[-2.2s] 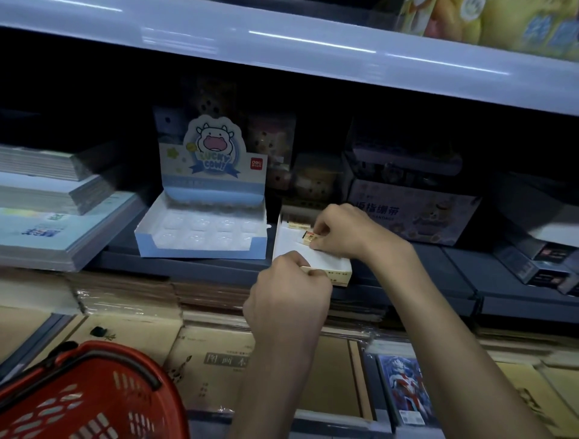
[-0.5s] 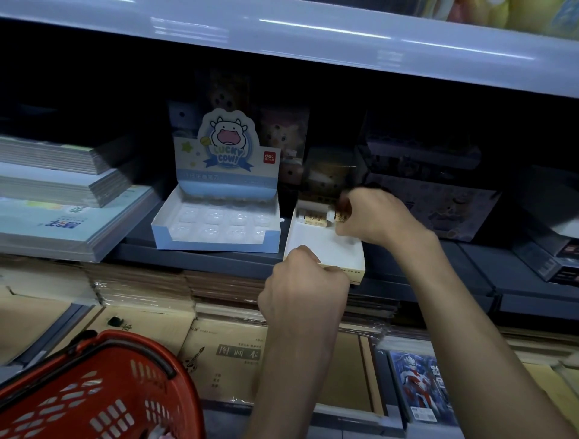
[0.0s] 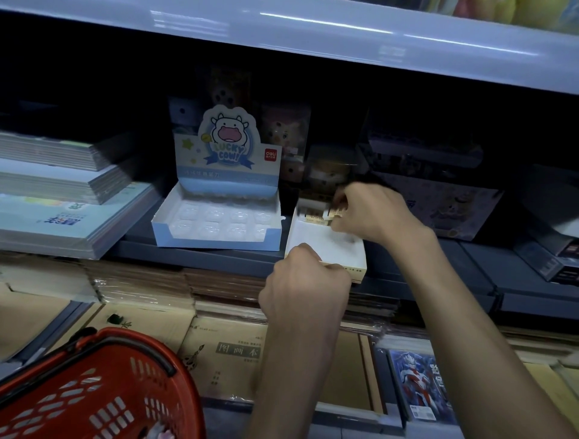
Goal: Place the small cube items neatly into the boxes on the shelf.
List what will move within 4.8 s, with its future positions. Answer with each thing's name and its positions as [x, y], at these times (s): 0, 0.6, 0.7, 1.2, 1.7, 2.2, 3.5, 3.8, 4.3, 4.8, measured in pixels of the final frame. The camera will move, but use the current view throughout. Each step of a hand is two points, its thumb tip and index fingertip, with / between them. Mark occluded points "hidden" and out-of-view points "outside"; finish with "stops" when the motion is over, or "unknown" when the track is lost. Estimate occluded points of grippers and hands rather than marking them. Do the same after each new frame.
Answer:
eraser in tan sleeve: [333, 215] [337, 224] [337, 224] [343, 222] hidden hidden hidden hidden hidden hidden
eraser in tan sleeve: hidden hidden hidden [310, 249] [311, 242] [324, 219] [315, 224] stops
eraser in tan sleeve: hidden hidden hidden hidden [288, 236] [288, 244] [312, 248] [320, 249] [347, 216] [344, 234]
eraser in tan sleeve: hidden hidden hidden [300, 274] [296, 276] hidden hidden [308, 275] [317, 264] hidden
left hand: [326, 267]/[322, 265] [324, 269]/[322, 266] [324, 271]/[323, 266] [289, 221]/[324, 211] [290, 219]/[316, 213] [306, 232]/[312, 253] [298, 234]/[318, 251] [310, 228]/[333, 238] [325, 260]/[335, 257] [324, 257]/[330, 272]
right hand: [338, 221]/[339, 205] [343, 221]/[336, 219] [344, 219]/[336, 218] [324, 190]/[321, 194] [309, 220]/[316, 215] [324, 196]/[320, 194] [318, 213]/[321, 215] [324, 224]/[329, 233] [350, 219]/[343, 208] [340, 227]/[333, 220]

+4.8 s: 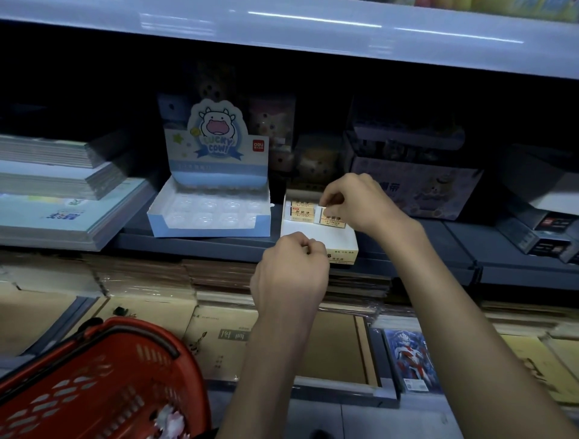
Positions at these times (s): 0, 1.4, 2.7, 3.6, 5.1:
red shopping basket: [109, 389] [109, 389] [109, 389] [109, 389] outside
eraser in tan sleeve: hidden [274, 242] [298, 224] hidden hidden
left hand: [310, 239]/[316, 253] [237, 208]/[277, 193] [291, 242]/[282, 226] [271, 305]/[263, 241] outside
right hand: [328, 212]/[320, 205] [272, 258]/[268, 237] [301, 231]/[305, 228] [295, 273]/[302, 231] outside

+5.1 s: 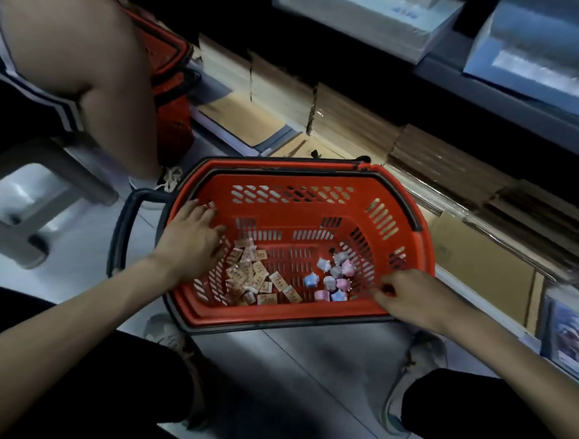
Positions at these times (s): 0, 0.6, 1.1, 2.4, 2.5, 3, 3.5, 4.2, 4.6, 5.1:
red shopping basket: [294, 244] [305, 259] [340, 276] [353, 277] [353, 279] [353, 291] [357, 289] stops
eraser in tan sleeve: hidden hidden hidden hidden hidden hidden [319, 230] [385, 192] outside outside
eraser in tan sleeve: hidden hidden hidden hidden hidden hidden hidden [363, 210] [476, 180] outside
left hand: [212, 257]/[208, 237] [224, 271]/[215, 264] [261, 279]/[248, 268] [272, 243]/[265, 241] [273, 242]/[265, 241] [277, 242]/[274, 241] [316, 208]/[345, 230] [374, 169]/[395, 197] [507, 145]/[499, 163] outside
right hand: [371, 290]/[384, 299] [367, 313]/[380, 313] [400, 331]/[409, 321] [281, 301]/[273, 278] [285, 301]/[276, 277] [294, 287]/[299, 272] [309, 255]/[315, 231] [383, 210]/[394, 180] outside outside

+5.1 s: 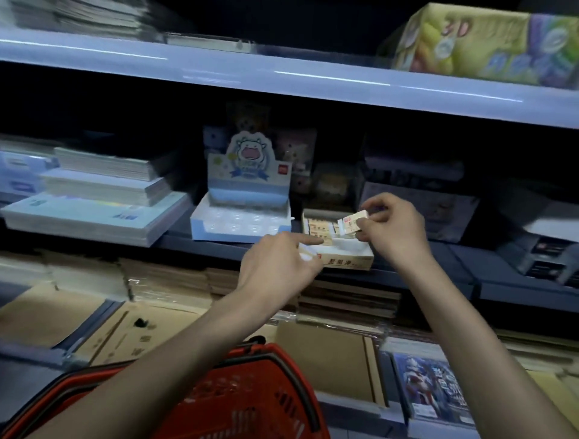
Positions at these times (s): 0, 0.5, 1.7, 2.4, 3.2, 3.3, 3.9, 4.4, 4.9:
eraser in tan sleeve: [353, 223] [346, 239] hidden hidden hidden hidden hidden [344, 239] hidden
eraser in tan sleeve: [307, 254] [319, 261] [309, 234] [325, 244] stops
eraser in tan sleeve: hidden hidden [295, 268] [297, 257] [284, 236] [291, 245] [355, 226] [351, 245] [345, 246]
left hand: [316, 255]/[324, 239] [321, 256]/[321, 248] [293, 209]/[313, 235] [312, 249]/[315, 245] [307, 217]/[301, 223] [286, 204]/[301, 230] [320, 249]/[322, 242] [315, 251]/[319, 248] [317, 247]/[320, 246]
right hand: [363, 221]/[360, 209] [348, 242]/[355, 227] [300, 246]/[310, 240] [329, 241]/[334, 235] [320, 218]/[325, 225] [313, 214]/[315, 221] [348, 217]/[357, 208] [344, 252]/[347, 233] [340, 250]/[343, 245]

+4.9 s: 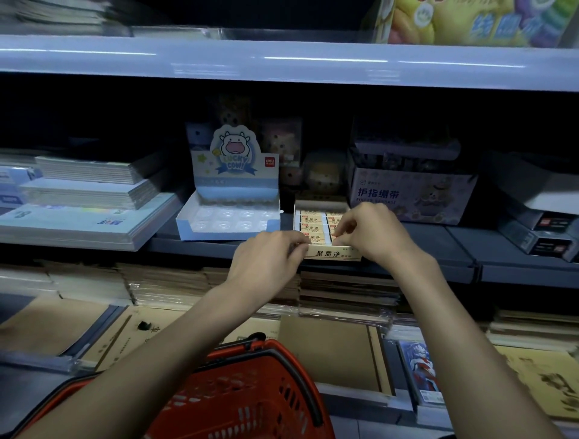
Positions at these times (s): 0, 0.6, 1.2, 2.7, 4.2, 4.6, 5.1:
red shopping basket: [226, 398] [226, 398] [226, 398] [226, 398] [226, 398] outside outside
eraser in tan sleeve: hidden [279, 223] [325, 221] [323, 241] hidden hidden hidden
left hand: [305, 239]/[309, 238] [251, 173]/[293, 194] [296, 243]/[303, 229] [301, 242]/[300, 240] outside/[78, 438] outside outside
right hand: [332, 241]/[335, 235] [277, 238]/[294, 231] [314, 214]/[327, 219] [338, 235]/[321, 242] outside outside outside

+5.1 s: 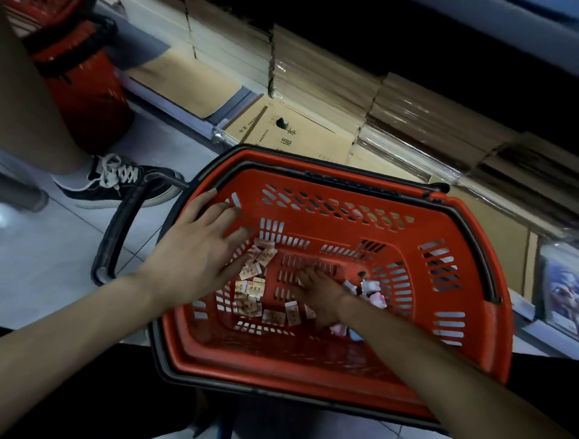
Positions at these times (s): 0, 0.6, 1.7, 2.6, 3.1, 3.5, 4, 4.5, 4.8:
red shopping basket: [330, 285] [339, 291] outside stops
eraser in tan sleeve: hidden hidden [347, 243] outside outside outside outside outside hidden
eraser in tan sleeve: [310, 311] [303, 298] [328, 242] [502, 153] outside outside outside outside outside
left hand: [246, 254]/[240, 232] [241, 260]/[232, 242] [333, 218]/[337, 217] [536, 140]/[549, 124] outside outside outside outside outside
right hand: [321, 323]/[294, 282] [312, 306]/[296, 274] [342, 251]/[331, 220] outside outside outside outside outside outside

